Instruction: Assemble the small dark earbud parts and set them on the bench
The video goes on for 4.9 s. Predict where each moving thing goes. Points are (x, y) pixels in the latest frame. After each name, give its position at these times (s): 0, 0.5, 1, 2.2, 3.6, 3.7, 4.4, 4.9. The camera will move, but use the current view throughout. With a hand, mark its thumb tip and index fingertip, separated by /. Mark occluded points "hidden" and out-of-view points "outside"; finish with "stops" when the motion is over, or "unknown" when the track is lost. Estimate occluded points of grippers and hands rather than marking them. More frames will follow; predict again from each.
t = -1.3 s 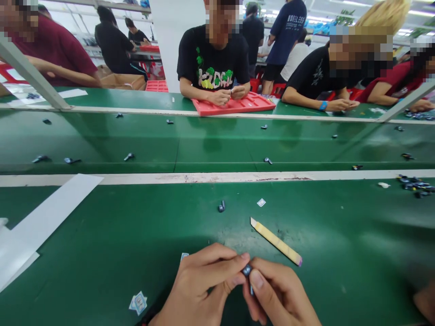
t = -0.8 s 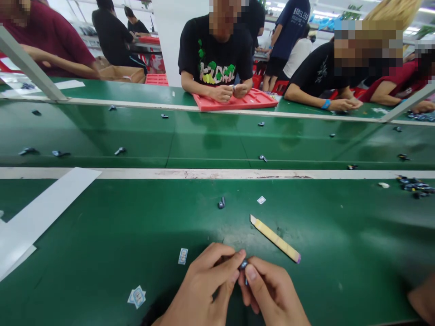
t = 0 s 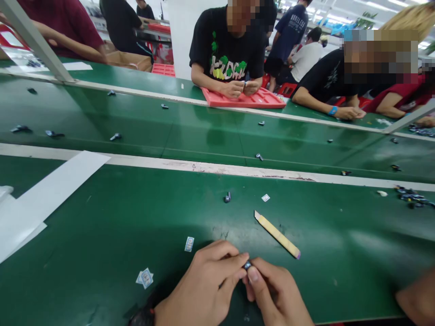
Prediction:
dark blue earbud: (247, 265) hidden hidden (236, 279) hidden hidden (220, 269) (223, 270)
left hand: (238, 266)/(254, 275) (221, 264)/(231, 283) (213, 274)/(226, 291) (226, 272)/(245, 278) (206, 287)/(228, 290) (208, 281)/(228, 292) (220, 270)/(228, 263) (222, 272)/(230, 264)
right hand: (246, 267)/(249, 296) (242, 276)/(235, 286) (244, 278)/(233, 281) (232, 270)/(235, 310) (245, 293)/(233, 291) (244, 295)/(231, 289) (221, 260)/(221, 310) (224, 266)/(228, 313)

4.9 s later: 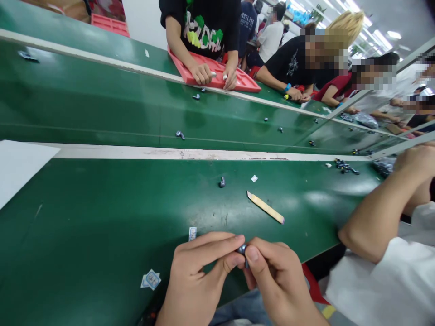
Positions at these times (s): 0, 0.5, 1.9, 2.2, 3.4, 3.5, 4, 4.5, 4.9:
dark blue earbud: (243, 250) (245, 253) (251, 263) (247, 253) (254, 254) (252, 254) (250, 255) (248, 256) (247, 256)
left hand: (241, 252)/(253, 243) (246, 256)/(261, 249) (250, 263)/(267, 266) (240, 249)/(257, 260) (250, 256)/(264, 261) (247, 254)/(260, 263) (227, 257)/(241, 276) (224, 261)/(241, 277) (237, 256)/(254, 247)
right hand: (243, 246)/(251, 284) (245, 251)/(252, 289) (250, 259)/(263, 297) (247, 249)/(251, 277) (254, 253)/(265, 284) (251, 256)/(262, 283) (251, 273)/(241, 278) (248, 264)/(244, 279) (249, 261)/(257, 285)

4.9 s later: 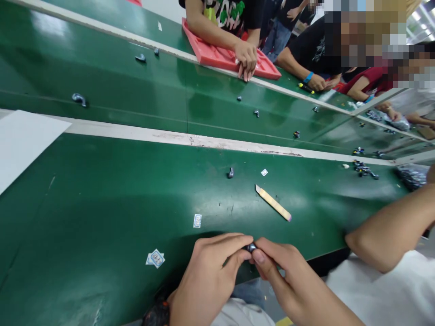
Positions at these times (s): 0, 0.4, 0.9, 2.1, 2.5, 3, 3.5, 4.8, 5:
dark blue earbud: (251, 248) (252, 250) (256, 249) (249, 246) (243, 246) hidden hidden (243, 241) (245, 243)
left hand: (241, 247)/(260, 240) (247, 251)/(265, 259) (246, 250)/(270, 244) (242, 242)/(258, 256) (234, 243)/(248, 254) (228, 244)/(238, 262) (224, 248)/(236, 264) (240, 245)/(251, 235) (238, 243)/(255, 239)
right hand: (253, 253)/(259, 277) (253, 250)/(266, 283) (259, 243)/(260, 277) (248, 249)/(258, 272) (244, 247)/(251, 270) (254, 266)/(241, 267) (258, 265)/(241, 268) (245, 238)/(255, 277) (245, 239)/(251, 275)

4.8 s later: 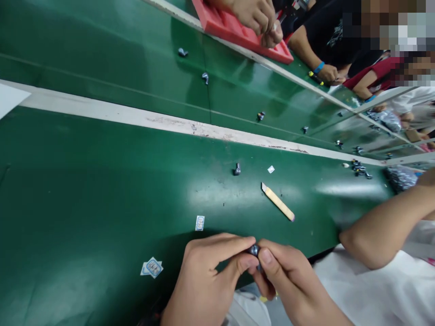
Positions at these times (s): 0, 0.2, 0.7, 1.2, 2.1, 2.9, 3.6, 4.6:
dark blue earbud: (254, 251) (256, 254) (261, 264) (261, 262) (265, 263) (269, 262) (267, 263) hidden
left hand: (250, 255)/(264, 246) (249, 254)/(271, 253) (255, 258)/(271, 282) (254, 259)/(278, 267) (259, 260)/(288, 268) (264, 267)/(289, 256) (259, 265)/(287, 253) (234, 257)/(243, 274)
right hand: (257, 249)/(266, 292) (257, 251)/(261, 288) (264, 254)/(268, 292) (259, 263)/(263, 293) (264, 261)/(268, 293) (277, 259)/(265, 297) (266, 265)/(269, 298) (317, 192)/(308, 178)

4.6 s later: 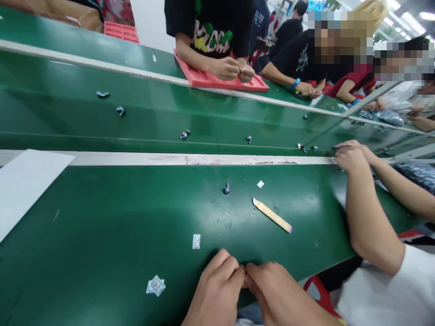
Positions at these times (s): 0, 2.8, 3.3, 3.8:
dark blue earbud: hidden hidden (268, 270) (276, 273)
left hand: (232, 274)/(242, 293) (220, 263)/(230, 242) (263, 276)/(273, 268) (268, 281)/(280, 265)

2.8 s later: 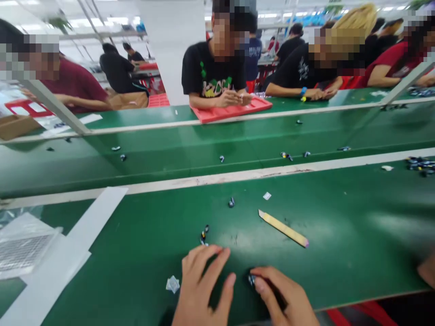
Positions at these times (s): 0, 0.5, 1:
left hand: (221, 268)/(227, 248) (258, 282)/(264, 272) (260, 285)/(268, 269)

